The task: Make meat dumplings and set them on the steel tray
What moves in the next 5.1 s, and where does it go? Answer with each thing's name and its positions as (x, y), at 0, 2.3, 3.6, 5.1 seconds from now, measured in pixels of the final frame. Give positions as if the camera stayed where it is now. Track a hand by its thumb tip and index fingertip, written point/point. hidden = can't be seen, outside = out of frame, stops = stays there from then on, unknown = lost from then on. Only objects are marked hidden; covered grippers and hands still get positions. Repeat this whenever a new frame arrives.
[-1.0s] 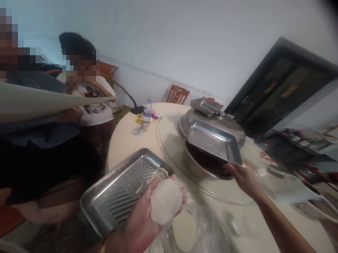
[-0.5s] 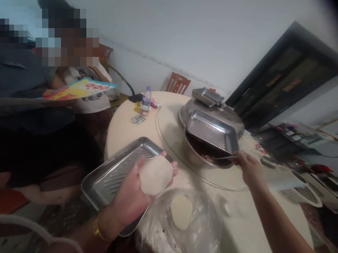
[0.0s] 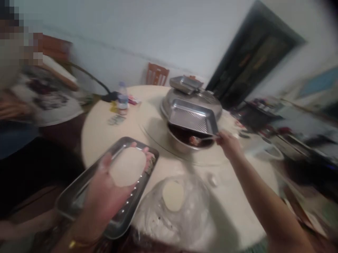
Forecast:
round dumpling wrapper: (128, 167) (150, 174) (144, 203) (141, 202)
long metal spoon: hidden (216, 141) (173, 214) (178, 203)
portion of minced meat filling: hidden (202, 139) (145, 203) (144, 195)
left hand: (117, 154)/(134, 146) (139, 159)/(156, 157) (137, 183)/(153, 172) (138, 188)/(152, 177)

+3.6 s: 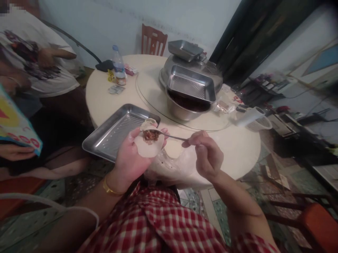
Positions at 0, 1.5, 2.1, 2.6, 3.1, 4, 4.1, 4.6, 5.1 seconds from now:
round dumpling wrapper: (149, 142) (147, 142) (141, 139) (141, 140) (142, 140) (146, 140) (146, 140) (148, 142) (147, 143)
long metal spoon: (172, 137) (176, 134) (168, 131) (167, 134) (155, 140) (167, 139) (167, 140) (158, 140) (185, 115)
portion of minced meat filling: (151, 136) (149, 138) (143, 136) (141, 137) (137, 139) (143, 139) (144, 140) (148, 142) (147, 142)
left hand: (142, 127)/(155, 121) (144, 132)/(155, 126) (139, 131)/(142, 122) (130, 128)/(141, 122) (131, 129)/(143, 121) unknown
right hand: (198, 146)/(190, 146) (205, 150)/(198, 147) (206, 128)/(192, 130) (194, 135)/(183, 136) (181, 144)/(171, 145) (193, 147)/(185, 146) (197, 148)/(189, 148) (182, 155)/(174, 155) (208, 125)/(200, 123)

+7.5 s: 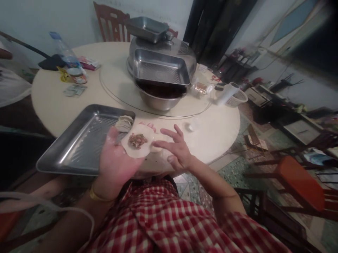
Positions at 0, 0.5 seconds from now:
right hand: (164, 160)/(152, 144) (147, 187)/(136, 173)

